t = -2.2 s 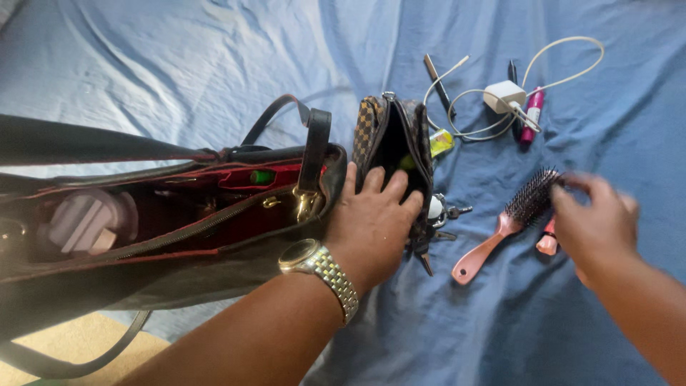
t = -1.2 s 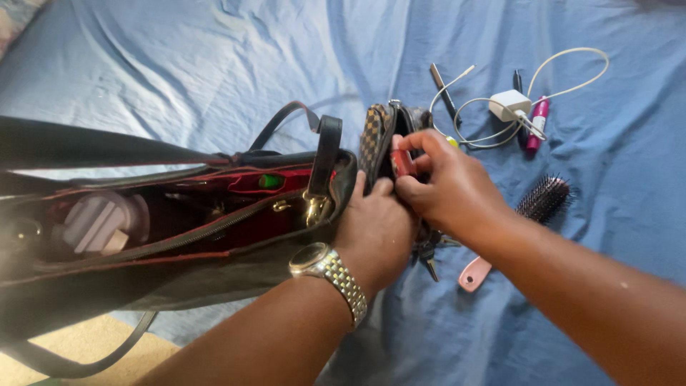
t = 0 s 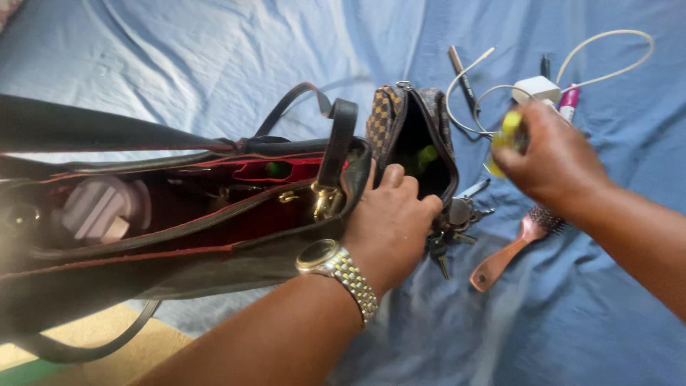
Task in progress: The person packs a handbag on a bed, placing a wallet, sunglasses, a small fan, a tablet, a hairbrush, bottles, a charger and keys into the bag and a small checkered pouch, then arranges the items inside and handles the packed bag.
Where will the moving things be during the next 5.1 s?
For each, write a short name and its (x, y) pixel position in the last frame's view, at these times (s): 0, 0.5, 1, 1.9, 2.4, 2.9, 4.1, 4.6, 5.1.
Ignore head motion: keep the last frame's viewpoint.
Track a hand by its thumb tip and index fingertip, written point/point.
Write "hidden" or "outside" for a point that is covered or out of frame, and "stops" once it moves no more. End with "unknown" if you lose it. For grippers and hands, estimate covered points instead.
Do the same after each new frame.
checkered pouch: (413, 145) (410, 133) (416, 138) (417, 138) (417, 140) (417, 140) (393, 129) (403, 136) (400, 133)
small yellow bottle: (506, 142) (471, 153) (438, 164) (438, 164) (438, 164) (438, 164) hidden hidden hidden
magenta cosmetic tube: (569, 103) (569, 103) (569, 103) (554, 129) (547, 140) (543, 135) hidden hidden hidden
black pen: (546, 70) (546, 70) (546, 70) (522, 79) (534, 101) (533, 95) hidden hidden hidden
dark makeup pencil with bronze cap: (464, 79) (464, 79) (464, 79) (464, 79) (464, 79) (464, 79) (464, 79) (464, 79) (433, 70)
left hand: (421, 220)/(426, 214) (422, 220)/(426, 214) (425, 222)/(438, 210) (429, 221)/(440, 212) (433, 219)/(438, 213) (428, 221)/(435, 214) (420, 215)/(423, 205) (421, 212)/(419, 215) (421, 212)/(419, 219)
right hand: (491, 141)/(512, 123) (430, 172)/(421, 155) (548, 106)/(556, 101) (528, 149)/(520, 118) (526, 111)/(530, 115) (521, 115)/(526, 125) (408, 134)/(413, 122) (439, 96)/(432, 82) (442, 115)/(445, 115)

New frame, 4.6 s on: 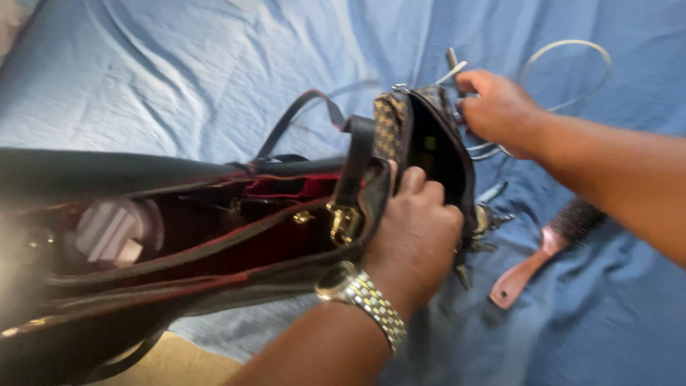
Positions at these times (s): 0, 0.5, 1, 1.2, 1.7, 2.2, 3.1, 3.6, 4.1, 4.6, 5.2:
checkered pouch: (423, 150) (420, 147) (424, 151) (422, 149) (421, 153) (419, 153) (425, 162) (427, 162) (437, 159) (442, 163) (459, 178)
dark makeup pencil with bronze cap: (456, 73) (454, 87) (540, 67) (514, 114) hidden hidden hidden hidden hidden hidden hidden
slim gray eyeliner pencil: (491, 194) (491, 194) (491, 194) (491, 194) (491, 194) (484, 208) (488, 105) (445, 132) hidden hidden hidden
left hand: (445, 229)/(443, 230) (446, 229)/(443, 236) (444, 231)/(446, 231) (445, 231)/(447, 232) (438, 234)/(443, 235) (442, 233)/(445, 237) (457, 256)/(452, 258) (458, 261)/(453, 257) (451, 210)/(419, 140) (436, 222)/(438, 156) (442, 158)/(429, 127)
right hand: (456, 103)/(447, 88) (458, 120)/(461, 120) (528, 99)/(538, 86) (535, 141)/(514, 124) (486, 146)/(479, 140) (483, 193)/(490, 203) (492, 76)/(514, 63) (441, 145)/(439, 118) (456, 103)/(455, 95) (453, 113)/(465, 110) (464, 110)/(471, 119)

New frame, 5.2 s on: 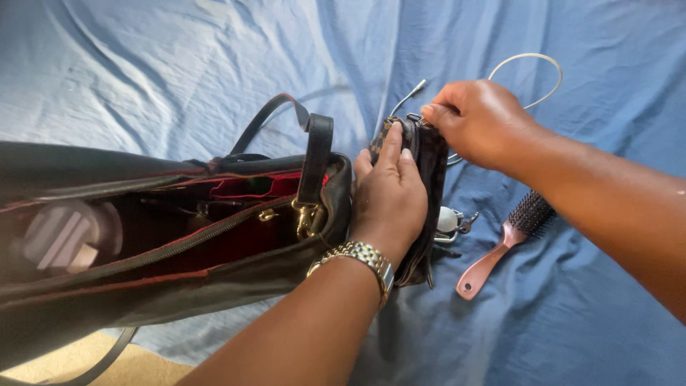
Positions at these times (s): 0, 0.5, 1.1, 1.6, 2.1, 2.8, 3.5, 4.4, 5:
checkered pouch: (423, 177) (424, 198) (412, 202) (403, 175) (441, 213) (431, 162) (426, 206) (228, 293) (141, 311)
black handbag with red lining: (177, 241) (177, 241) (177, 241) (177, 241) (177, 241) (245, 252) (238, 248) (256, 236) (246, 234)
left hand: (407, 157)/(396, 128) (415, 152)/(423, 135) (410, 163)/(407, 141) (441, 199)/(409, 175) (205, 299)/(185, 295) (168, 315)/(216, 301) (149, 329)/(160, 266) (167, 307)/(178, 268) (143, 239)/(145, 224)
right hand: (428, 113)/(435, 121) (435, 151)/(434, 143) (392, 323)/(388, 311) (384, 252)/(392, 204) (459, 229)/(473, 160) (491, 254)/(477, 168) (507, 235)/(468, 165) (262, 285)/(240, 251) (195, 315)/(181, 308)

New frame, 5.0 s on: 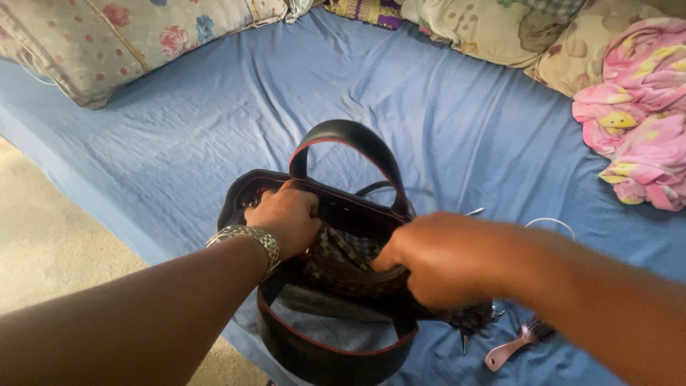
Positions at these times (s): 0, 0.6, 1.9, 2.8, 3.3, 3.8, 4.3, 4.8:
checkered pouch: (370, 270) (405, 261) (375, 285) (333, 286) hidden hidden hidden hidden
black handbag with red lining: (332, 252) (343, 251) (345, 257) (365, 261) (359, 259) (362, 259) (359, 259) (347, 267)
left hand: (320, 227)/(314, 217) (328, 226)/(318, 216) (319, 264)/(327, 249) (333, 249)/(339, 248) (328, 252)/(334, 250) (343, 245)/(351, 218) (342, 271)/(351, 267) (339, 261)/(341, 261)
right hand: (432, 282)/(380, 279) (435, 246)/(434, 241) (426, 293)/(408, 290) (343, 291)/(311, 266) (390, 319)/(379, 302) (389, 238)/(381, 232) (407, 235)/(389, 214) (388, 284)/(371, 250)

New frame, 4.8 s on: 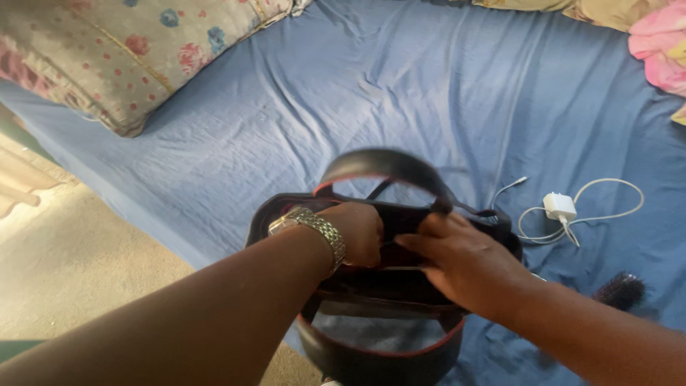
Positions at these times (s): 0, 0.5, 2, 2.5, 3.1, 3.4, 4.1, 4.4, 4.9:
black handbag with red lining: (386, 257) (384, 264) (369, 251) (343, 237) (352, 239) (347, 242) (363, 236) (356, 233) (351, 241)
pink hairbrush: (614, 295) (614, 295) (566, 330) (481, 275) (383, 190) (367, 214) (379, 216) (390, 219) hidden
left hand: (370, 256)/(374, 255) (374, 238)/(372, 238) (399, 216)/(389, 228) (376, 226)/(363, 211) (374, 273)/(377, 265) (381, 278)/(361, 248) (381, 273)/(389, 264) (366, 265)/(361, 238) (385, 241)/(379, 236)
right hand: (425, 271)/(399, 240) (409, 288)/(388, 244) (549, 347)/(557, 349) (516, 314)/(498, 273) (421, 213)/(414, 208) (422, 227)/(406, 229) (395, 227)/(389, 209) (438, 257)/(434, 242) (412, 237)/(385, 224)

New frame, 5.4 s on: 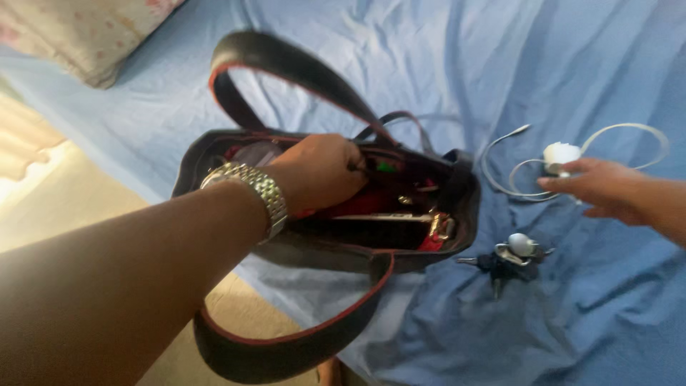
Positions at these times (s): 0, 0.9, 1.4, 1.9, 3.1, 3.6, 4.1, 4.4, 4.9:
black handbag with red lining: (327, 202) (294, 198) stops
white charger with cable: (562, 158) (549, 161) (520, 153) (538, 176) (558, 118) outside (596, 68) (540, 69) (577, 60)
bunch of keys: (512, 257) (502, 239) (509, 229) (502, 247) (675, 256) stops
left hand: (361, 181)/(358, 183) (488, 239)/(445, 209) (490, 241)/(473, 223) (482, 252)/(465, 232) (609, 74)/(595, 127) outside outside/(663, 107) outside/(618, 85) outside/(659, 95)
right hand: (541, 183)/(555, 169) (487, 273)/(483, 235) (513, 168)/(530, 159) (510, 240)/(495, 221) (557, 239)/(546, 225) (639, 261)/(597, 286) (633, 118)/(617, 134) outside (652, 45)/(586, 73)

